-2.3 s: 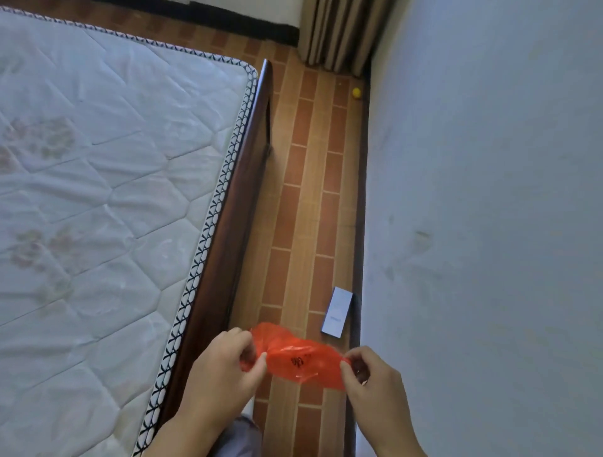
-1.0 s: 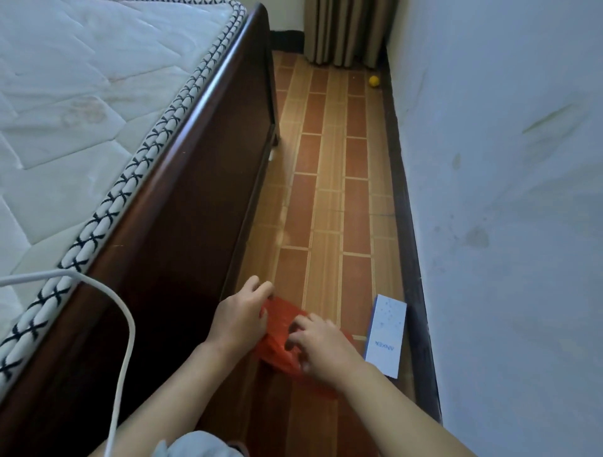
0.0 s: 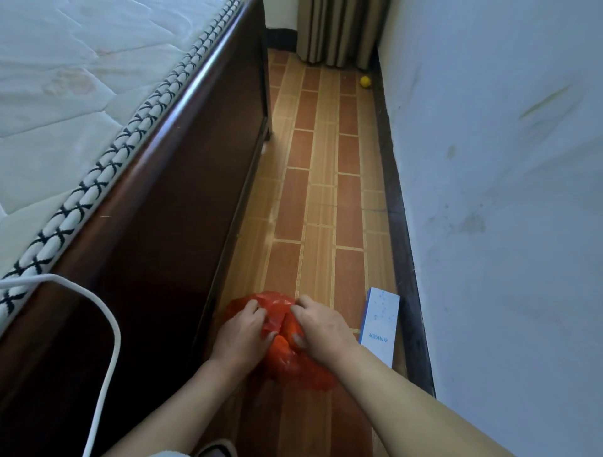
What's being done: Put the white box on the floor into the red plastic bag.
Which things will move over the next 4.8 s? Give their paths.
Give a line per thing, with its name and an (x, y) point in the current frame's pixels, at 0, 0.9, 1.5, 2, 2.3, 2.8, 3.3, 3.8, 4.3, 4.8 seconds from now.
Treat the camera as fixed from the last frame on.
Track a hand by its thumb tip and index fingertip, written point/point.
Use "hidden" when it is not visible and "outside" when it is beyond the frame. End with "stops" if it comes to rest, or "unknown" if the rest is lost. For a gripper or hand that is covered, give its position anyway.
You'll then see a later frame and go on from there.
red plastic bag: (281, 344) (291, 325) (300, 324) (304, 322) (301, 323) (306, 326) (302, 341) (293, 348) (297, 337) (296, 334)
white box: (380, 327) (380, 327) (380, 327) (380, 325) (379, 297) (340, 241) (301, 303) (280, 307) (291, 313) (288, 316)
left hand: (277, 330)/(269, 317) (270, 318)/(261, 311) (295, 331)/(287, 287) (290, 327)/(287, 289) (283, 322)/(280, 289) (258, 305)/(257, 270) (252, 301)/(259, 276) (263, 287)/(270, 275) (262, 297)/(264, 270) (267, 279)/(255, 298)
right hand: (296, 330)/(295, 318) (319, 339)/(330, 280) (352, 310)/(374, 294) (357, 338)/(397, 306) (364, 317)/(399, 288) (350, 281)/(361, 235) (325, 325)/(313, 279) (284, 330)/(289, 291) (335, 309)/(341, 286) (333, 275)/(332, 278)

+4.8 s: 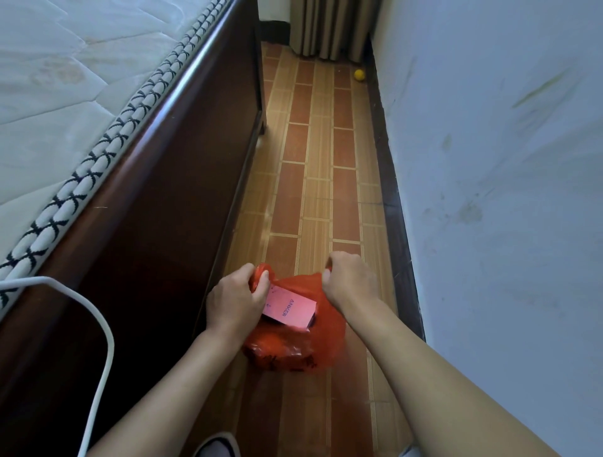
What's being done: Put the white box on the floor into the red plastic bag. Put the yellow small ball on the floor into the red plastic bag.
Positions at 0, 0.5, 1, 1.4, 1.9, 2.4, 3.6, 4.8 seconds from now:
red plastic bag: (296, 325) (299, 324) (302, 312) (303, 309) (299, 270) hidden hidden hidden
white box: (287, 307) (302, 301) (313, 284) (312, 280) (322, 177) hidden hidden hidden
left hand: (266, 271)/(254, 290) (273, 264)/(265, 275) (278, 248)/(274, 260) (274, 255)/(267, 265) (276, 226)/(270, 236) unknown
right hand: (331, 267)/(330, 269) (326, 253)/(322, 248) (334, 242)/(324, 229) (332, 241)/(332, 244) (336, 202)/(335, 213) unknown

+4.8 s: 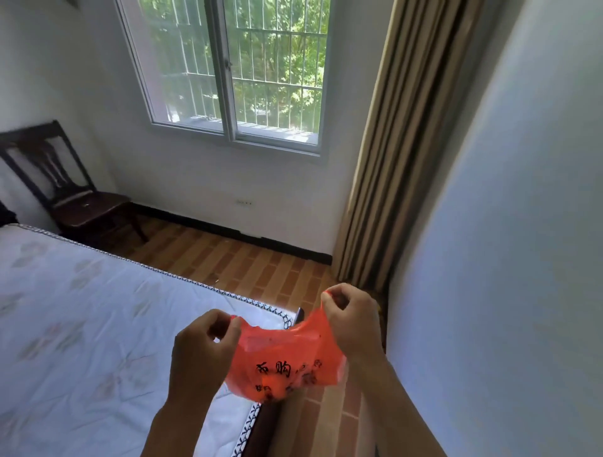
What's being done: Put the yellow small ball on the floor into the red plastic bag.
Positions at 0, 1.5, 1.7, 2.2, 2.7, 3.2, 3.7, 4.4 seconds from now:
red plastic bag: (283, 360) (364, 229) (366, 226) (363, 203) (359, 225) (357, 259) (354, 278) (346, 288)
white box: (281, 351) (375, 195) (375, 193) (365, 178) (361, 209) (358, 247) (355, 267) (348, 277)
left hand: (238, 322)/(237, 333) (349, 192)/(350, 193) (349, 196)/(350, 197) (348, 197)/(348, 198) (348, 217)/(344, 220) (347, 256)/(345, 256) (346, 271)/(343, 272) (334, 278)/(336, 276)
right hand: (325, 293)/(321, 298) (393, 196)/(390, 198) (388, 195)/(386, 196) (384, 200)/(382, 200) (378, 225)/(377, 225) (368, 262)/(368, 262) (363, 274)/(363, 277) (356, 280)/(359, 281)

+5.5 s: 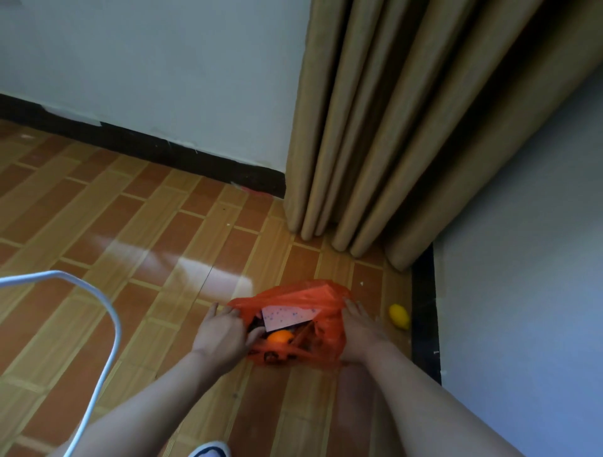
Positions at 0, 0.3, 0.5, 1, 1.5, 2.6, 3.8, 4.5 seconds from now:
red plastic bag: (294, 324) (297, 323) (299, 318) (293, 328) (311, 342) (317, 343) (315, 342) (311, 343)
white box: (290, 317) (290, 317) (290, 317) (290, 317) (290, 317) (290, 317) (290, 317) (301, 334)
small yellow ball: (399, 316) (399, 316) (399, 316) (399, 316) (399, 316) (396, 309) (280, 341) (290, 350)
left hand: (265, 327)/(242, 333) (258, 341)/(259, 310) (266, 344)/(279, 304) (241, 349)/(256, 303) (255, 361)/(274, 316) (276, 353)/(275, 311) (261, 334)/(268, 324) (258, 329)/(260, 324)
right hand: (326, 355)/(340, 299) (343, 325)/(344, 287) (316, 295)/(326, 264) (314, 355)/(320, 340) (347, 385)/(347, 378) (389, 331)/(387, 300) (283, 357)/(277, 318) (312, 348)/(302, 327)

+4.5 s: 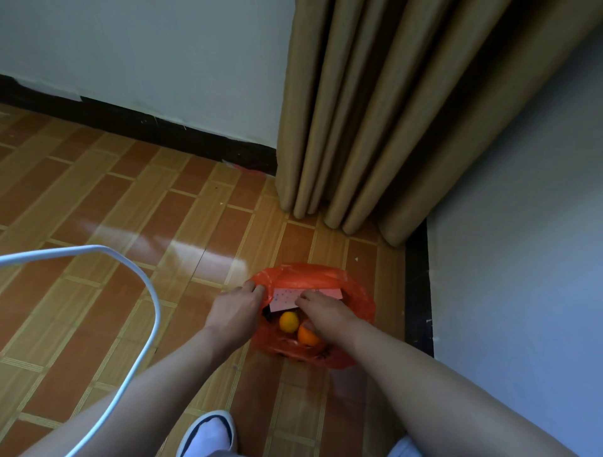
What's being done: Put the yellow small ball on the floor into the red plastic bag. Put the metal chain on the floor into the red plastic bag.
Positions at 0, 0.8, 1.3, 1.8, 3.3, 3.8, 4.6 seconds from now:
red plastic bag: (309, 316) (310, 318) (318, 309) (336, 243) hidden hidden hidden
white box: (301, 299) (309, 305) (339, 288) outside hidden hidden hidden
small yellow ball: (288, 322) (277, 330) hidden hidden hidden hidden hidden
left hand: (256, 303)/(258, 298) (289, 285)/(282, 284) (307, 261)/(299, 261) (293, 188)/(285, 187) unknown
right hand: (310, 320)/(299, 301) (358, 349)/(357, 318) (352, 268)/(355, 273) (382, 181)/(380, 195) unknown

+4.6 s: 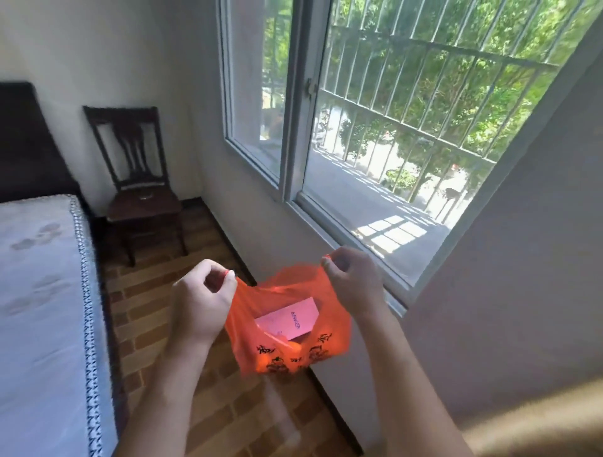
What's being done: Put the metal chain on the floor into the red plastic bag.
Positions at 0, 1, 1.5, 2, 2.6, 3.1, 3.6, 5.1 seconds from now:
red plastic bag: (288, 322) (148, 254) (127, 223) (132, 252) (148, 302) (159, 337) (156, 339) (152, 359)
white box: (288, 320) (139, 246) (116, 216) (123, 240) (142, 293) (154, 331) (153, 335) (151, 351)
left hand: (230, 271)/(228, 281) (104, 231)/(100, 234) (87, 211)/(83, 214) (104, 255)/(101, 254) (128, 307)/(128, 307) (144, 332)/(139, 339) (136, 332)/(130, 340) (150, 365)/(148, 364)
right hand: (325, 258)/(326, 265) (180, 218)/(183, 221) (158, 196)/(157, 198) (152, 237)/(154, 239) (158, 291)/(160, 293) (160, 323)/(166, 322) (157, 317)/(161, 317) (162, 348)/(156, 344)

